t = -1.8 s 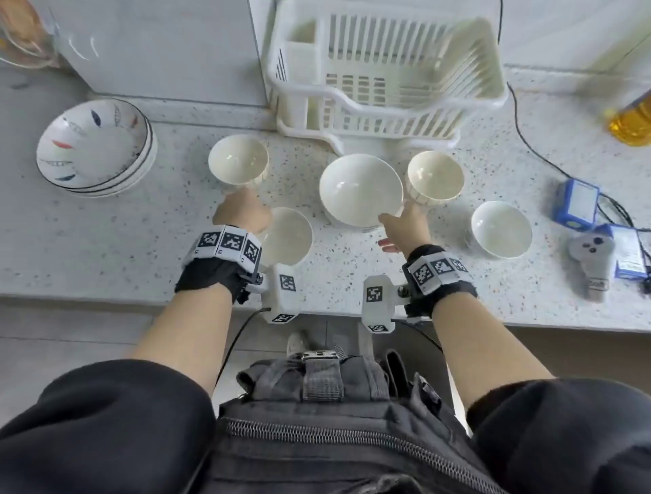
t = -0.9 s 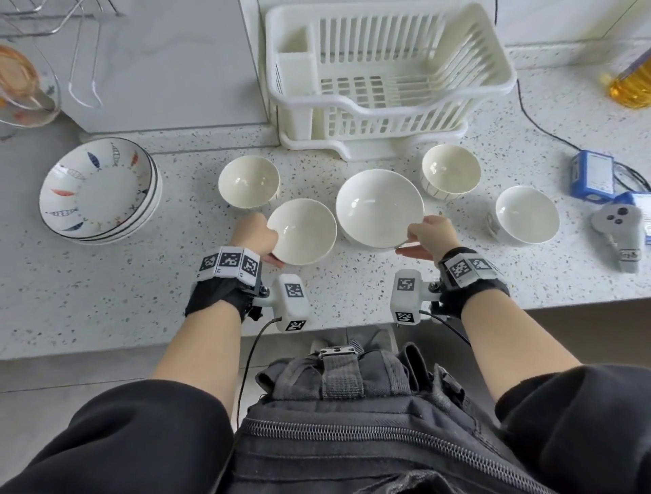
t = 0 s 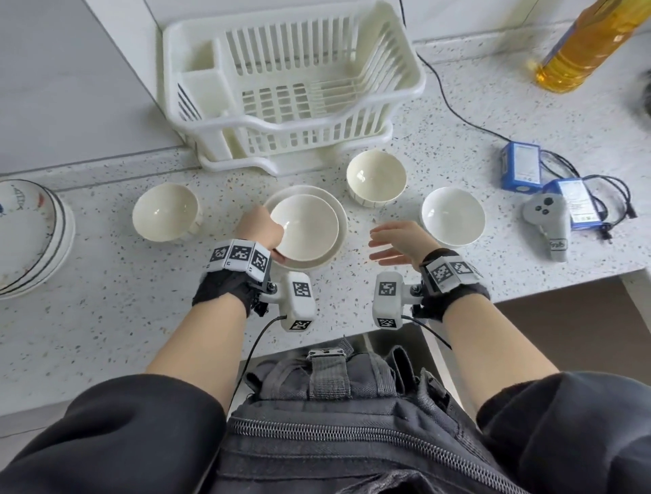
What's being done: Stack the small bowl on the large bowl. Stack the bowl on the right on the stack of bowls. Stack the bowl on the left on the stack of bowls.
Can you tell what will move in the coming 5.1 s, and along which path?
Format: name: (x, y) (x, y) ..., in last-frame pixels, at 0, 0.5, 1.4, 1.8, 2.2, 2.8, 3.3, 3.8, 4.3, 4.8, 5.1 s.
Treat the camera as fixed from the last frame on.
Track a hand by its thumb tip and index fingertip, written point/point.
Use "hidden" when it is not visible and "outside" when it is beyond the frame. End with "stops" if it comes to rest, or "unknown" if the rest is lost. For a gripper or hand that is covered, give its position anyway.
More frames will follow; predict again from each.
small white bowl: (453, 217) (452, 212) (450, 219) (434, 191) (339, 190) (304, 218) (304, 223) stops
cream ribbed bowl: (166, 212) (166, 212) (166, 212) (166, 212) (166, 212) (166, 212) (166, 212) (166, 212) (166, 210) (176, 210) (189, 185)
left hand: (280, 237)/(269, 234) (278, 230)/(269, 230) (256, 211)/(259, 212) (278, 228)/(274, 229) (274, 234)/(273, 241) (260, 229)/(272, 234) (259, 233)/(268, 242) (259, 232)/(268, 241) (170, 222)/(144, 224) (171, 240)/(156, 238) (167, 216)/(157, 206)
right hand: (371, 237)/(369, 235) (445, 211)/(438, 216) (459, 249)/(465, 240) (446, 225)/(450, 212) (370, 214)/(362, 199) (338, 233)/(328, 220) (337, 236)/(328, 225) (336, 235)/(328, 220) (352, 205)/(343, 211) (353, 223)/(341, 241) (351, 221)/(342, 233)

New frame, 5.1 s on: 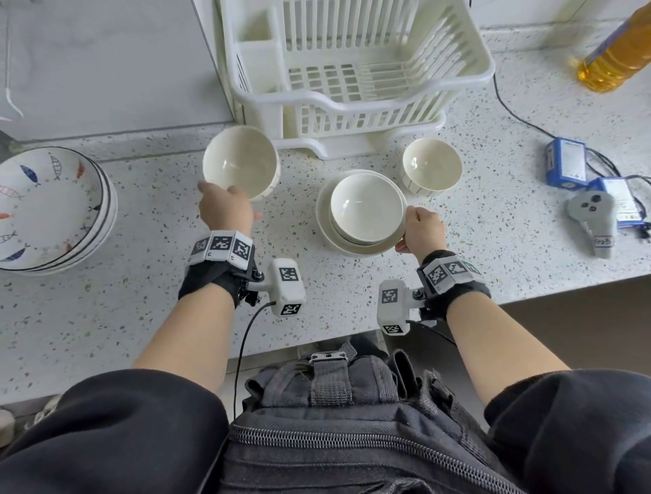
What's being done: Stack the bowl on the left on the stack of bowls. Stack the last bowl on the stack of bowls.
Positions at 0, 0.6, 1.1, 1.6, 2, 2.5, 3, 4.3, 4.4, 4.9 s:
cream ribbed bowl: (241, 163) (367, 178) (368, 198) (364, 204) (363, 205) (366, 203) stops
cream ribbed bowl: (431, 166) (431, 166) (431, 166) (431, 166) (431, 166) (431, 166) (433, 163) (385, 155) (373, 175) (368, 189)
left hand: (227, 193)/(212, 183) (333, 180)/(333, 171) (337, 196)/(333, 180) (333, 200)/(326, 186) (332, 199)/(325, 191) (332, 195)/(325, 192) (331, 192)/(324, 188) (331, 222)/(324, 228) (332, 224)/(322, 217) (352, 235)/(335, 190)
right hand: (412, 208)/(399, 221) (420, 198)/(410, 202) (408, 200)/(400, 185) (414, 196)/(404, 186) (403, 199)/(393, 192) (404, 200)/(388, 197) (421, 189)/(417, 200) (431, 185)/(416, 186) (421, 195)/(409, 196) (411, 206)/(399, 205)

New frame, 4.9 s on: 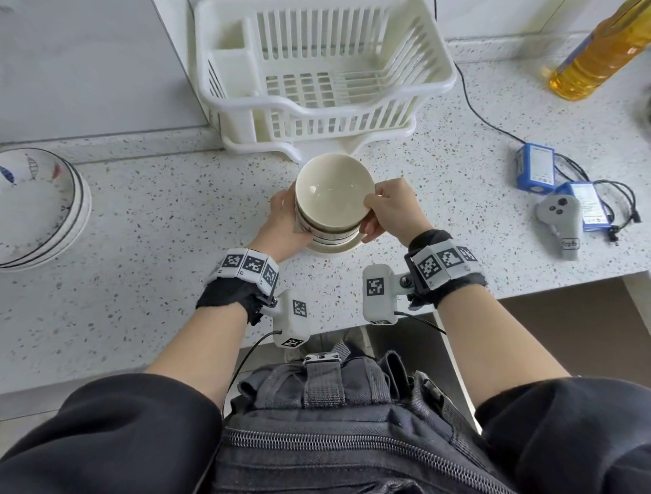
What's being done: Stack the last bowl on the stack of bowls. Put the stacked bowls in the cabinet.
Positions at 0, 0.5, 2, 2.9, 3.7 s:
large white bowl: (328, 225) (328, 225) (338, 241) (371, 387) (331, 325)
small white bowl: (331, 218) (331, 218) (341, 240) (379, 403) (333, 330)
small white bowl: (331, 212) (331, 212) (342, 235) (384, 406) (333, 330)
cream ribbed bowl: (331, 205) (331, 205) (345, 230) (390, 406) (335, 328)
cream ribbed bowl: (335, 190) (335, 193) (351, 217) (393, 378) (337, 314)
left hand: (317, 235)/(302, 192) (322, 231)/(305, 193) (296, 250)/(298, 232) (314, 401)/(321, 377) (286, 331)/(276, 316)
right hand: (371, 207)/(360, 205) (371, 210)/(358, 214) (364, 278)/(354, 258) (405, 453)/(393, 424) (347, 356)/(344, 340)

